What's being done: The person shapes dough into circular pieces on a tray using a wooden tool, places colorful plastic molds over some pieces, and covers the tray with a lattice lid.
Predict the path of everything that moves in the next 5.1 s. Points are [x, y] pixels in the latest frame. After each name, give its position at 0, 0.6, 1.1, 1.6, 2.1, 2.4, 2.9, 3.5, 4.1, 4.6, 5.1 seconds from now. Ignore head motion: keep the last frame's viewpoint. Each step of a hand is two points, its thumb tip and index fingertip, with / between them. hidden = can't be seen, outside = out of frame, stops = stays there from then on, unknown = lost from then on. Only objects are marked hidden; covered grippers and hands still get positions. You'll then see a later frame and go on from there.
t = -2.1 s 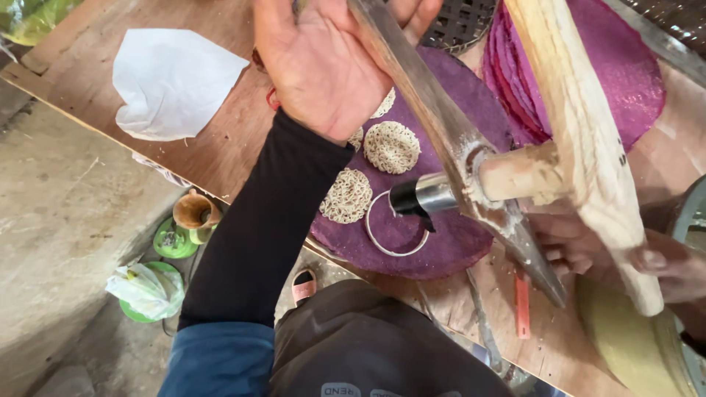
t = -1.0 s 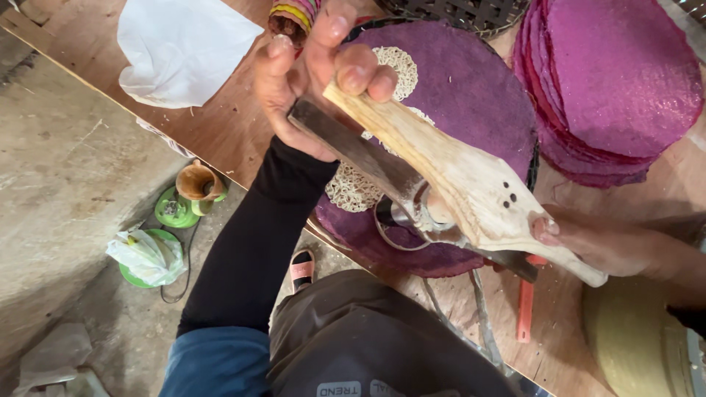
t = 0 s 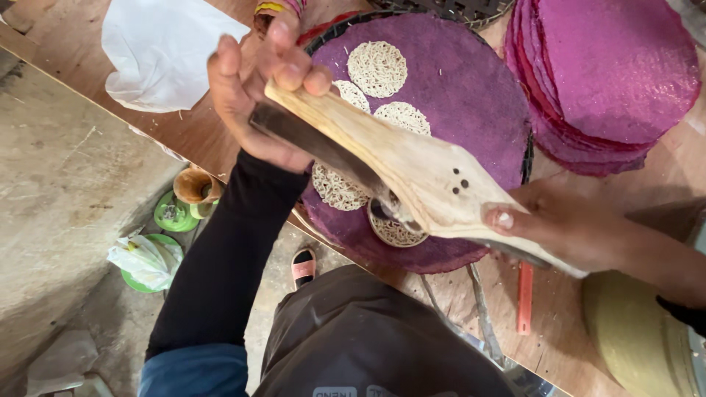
dark wooden press with metal barrel: [381, 193] [398, 186] [423, 153] [388, 147] [381, 141] [430, 132] [505, 152] [463, 169] [427, 132] [434, 133] [470, 123]
light wooden T-shaped plunger: [432, 182] [450, 181] [508, 140] [438, 110] [426, 89] [501, 119] [575, 140] [502, 147] [469, 126] [482, 132] [528, 127]
white plastic ring mold: [397, 217] [397, 217] [397, 217] [415, 211] [439, 185] [457, 164] stops
left hand: [227, 59]/[250, 65] [255, 39]/[324, 32] [477, 200]/[479, 140] [453, 173]/[450, 128] [444, 161]/[440, 116] [494, 163]/[488, 124] outside outside/[388, 31] outside/[348, 20] outside/[352, 31] [434, 84]/[493, 64]
right hand: [494, 216]/[500, 233] [507, 222]/[505, 229] [507, 250]/[494, 209] [406, 244]/[422, 191] [440, 197]/[455, 169] [597, 162]/[530, 156] [601, 193]/[543, 212] [537, 163]/[512, 209] [508, 150]/[528, 207] [512, 151]/[545, 206] [569, 159]/[550, 189]

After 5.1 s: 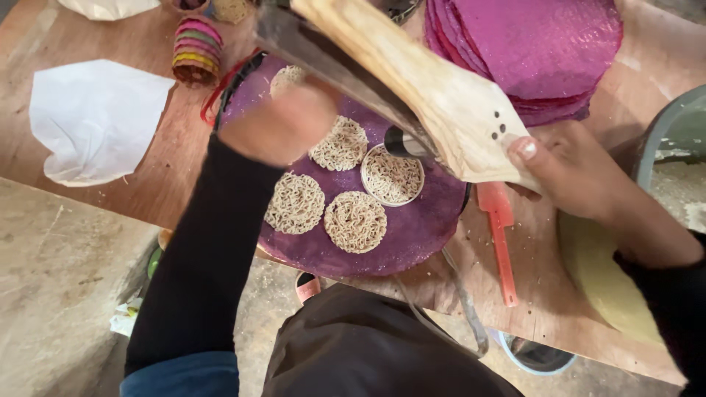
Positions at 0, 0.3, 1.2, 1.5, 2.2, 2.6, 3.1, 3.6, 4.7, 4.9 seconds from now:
dark wooden press with metal barrel: [408, 124] [370, 91] [329, 96] [338, 95] [264, 91] [227, 106] [468, 214] outside outside outside
light wooden T-shaped plunger: [463, 116] [436, 88] [394, 86] [401, 83] [347, 79] [337, 90] [415, 203] outside outside outside
white plastic ring mold: [392, 174] [392, 174] [403, 179] [408, 178] [453, 172] [428, 234] hidden hidden [422, 233] [422, 233]
left hand: [328, 114]/[394, 73] [444, 146]/[452, 106] [426, 138]/[421, 99] [431, 134]/[428, 98] [390, 124]/[370, 88] [377, 133]/[324, 77] [485, 201]/[498, 143] outside outside outside
right hand: [506, 141]/[502, 170] [459, 154]/[432, 151] [410, 194]/[415, 148] [409, 214]/[415, 142] [450, 204]/[476, 124] [412, 270]/[454, 198] [565, 241]/[575, 197] outside outside outside

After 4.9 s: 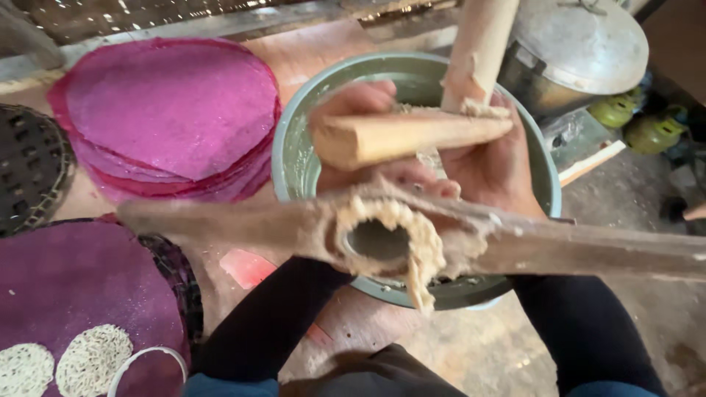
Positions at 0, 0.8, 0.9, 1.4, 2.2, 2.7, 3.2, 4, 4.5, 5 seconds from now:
dark wooden press with metal barrel: [381, 237] [338, 200] [341, 195] [326, 154] [348, 148] [424, 183] [408, 138] [442, 171] [418, 152] [130, 141]
light wooden T-shaped plunger: [458, 124] [333, 103] [329, 95] [309, 76] [323, 93] [393, 94] [373, 95] [387, 91] [366, 107] [358, 144]
long thin dough spatula: hidden [457, 223] [474, 221] [459, 225] [434, 232] [554, 195] [559, 190] [528, 174] [492, 181] [466, 219]
left hand: [466, 228]/[442, 173] [346, 124]/[310, 89] [343, 120]/[309, 88] [344, 121]/[315, 85] [368, 113]/[344, 81] [449, 140]/[436, 117] [440, 133]/[418, 105] [446, 138]/[432, 132] [429, 134]/[405, 125] [239, 131]/[218, 90]
right hand: [491, 89]/[464, 93] [469, 231]/[480, 229] [498, 217]/[514, 216] [426, 128]/[437, 127] [457, 235]/[448, 226] [602, 220]/[590, 192] [611, 258]/[621, 238] [569, 211]/[572, 179] [536, 231]/[539, 217] [503, 223]/[509, 221]

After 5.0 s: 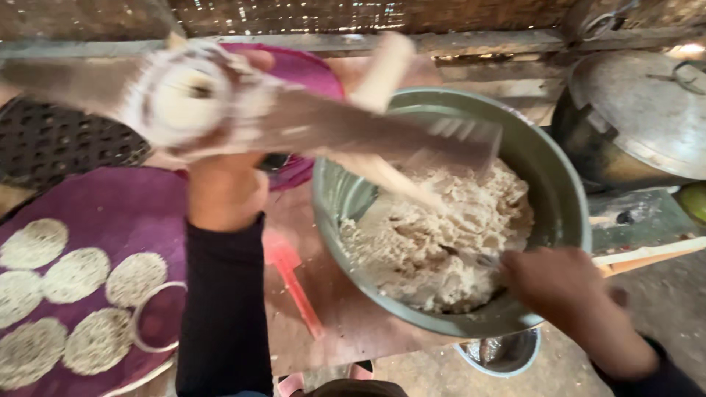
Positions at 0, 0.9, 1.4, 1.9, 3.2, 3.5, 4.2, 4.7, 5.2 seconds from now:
dark wooden press with metal barrel: [193, 99] outside [21, 306] outside outside outside [128, 247] [86, 257] [136, 244]
light wooden T-shaped plunger: [364, 143] [87, 262] outside outside outside [32, 231] [156, 207] [109, 224] [150, 214]
round purple mat on woven tray: [88, 276] [88, 276] [88, 276] [125, 251] [127, 251] [81, 247] stops
left hand: [269, 109]/[264, 79] outside [22, 350]/[33, 316] outside outside [22, 269]/[18, 241] outside outside outside/[5, 193]
right hand: [517, 272]/[525, 273] [38, 309]/[119, 248] outside/[12, 236] [2, 188]/outside outside [95, 238]/[113, 230] [257, 211]/[282, 243] [178, 217]/[221, 258] [222, 208]/[276, 220]

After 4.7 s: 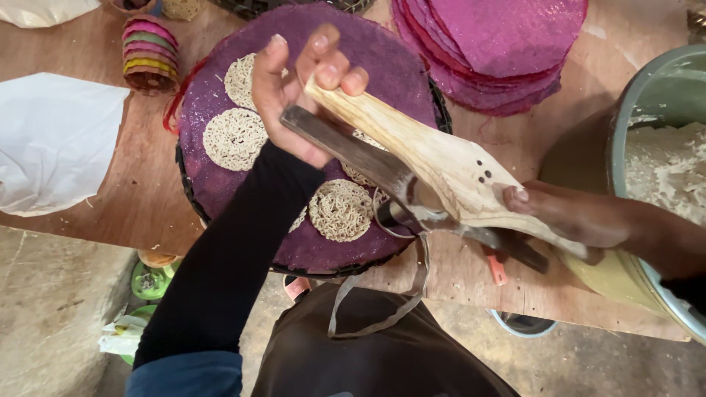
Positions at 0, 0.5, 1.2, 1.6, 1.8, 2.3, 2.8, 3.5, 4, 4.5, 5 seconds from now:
dark wooden press with metal barrel: [406, 196] [427, 190] [395, 178] [420, 165] [414, 155] [271, 124] [191, 124] [445, 153] outside outside outside
light wooden T-shaped plunger: [458, 174] [466, 165] [434, 163] [474, 158] [487, 156] [343, 87] [295, 91] [521, 196] outside outside outside
white plastic ring mold: [399, 210] [399, 210] [399, 210] [399, 210] [399, 210] [405, 202] [407, 168] [410, 123] stops
left hand: [278, 41]/[312, 58] [303, 48]/[332, 65] [271, 49]/[302, 61] [238, 8]/[343, 18] [407, 177]/[455, 118] [382, 154]/[367, 117] [339, 136]/[325, 94] [472, 184]/[501, 131] outside outside outside
right hand: [517, 195]/[491, 240] [522, 187]/[558, 223] [470, 192]/[493, 227] [506, 192]/[503, 204] [552, 209]/[507, 218] [396, 239]/[421, 170] [398, 149]/[425, 74] outside/[665, 43] outside outside outside

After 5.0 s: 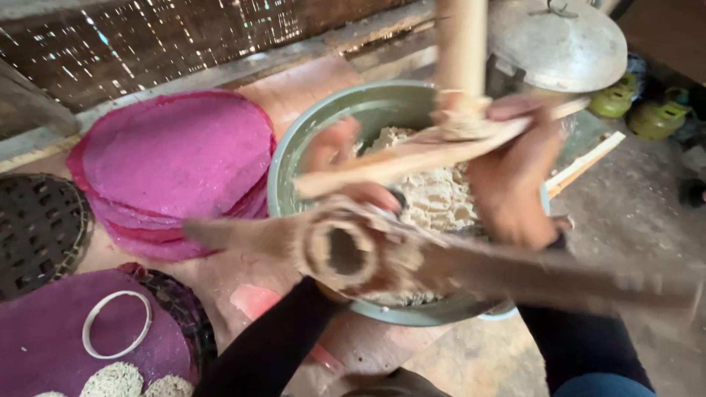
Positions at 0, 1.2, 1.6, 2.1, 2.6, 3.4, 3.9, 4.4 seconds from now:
dark wooden press with metal barrel: [342, 251] [201, 152] [246, 163] [265, 147] [92, 183] [217, 228] [265, 209] [347, 204]
light wooden T-shaped plunger: [458, 138] [347, 205] [351, 219] [347, 232] [286, 145] [238, 144] [187, 152] [250, 148]
long thin dough spatula: hidden [434, 182] [449, 194] [471, 190] [429, 183] [416, 163] [384, 230] [407, 201]
left hand: [412, 237]/[404, 196] [232, 183]/[272, 156] [250, 161]/[267, 148] [270, 149]/[291, 145] [171, 155]/[172, 150] [229, 170]/[213, 173] [237, 156]/[208, 160] [331, 187]/[322, 176]
right hand: [544, 92]/[519, 105] [501, 184]/[486, 168] [512, 187]/[496, 173] [489, 185]/[470, 174] [463, 192]/[437, 179] [371, 185]/[349, 175] [423, 232]/[408, 223] [432, 209]/[413, 196]

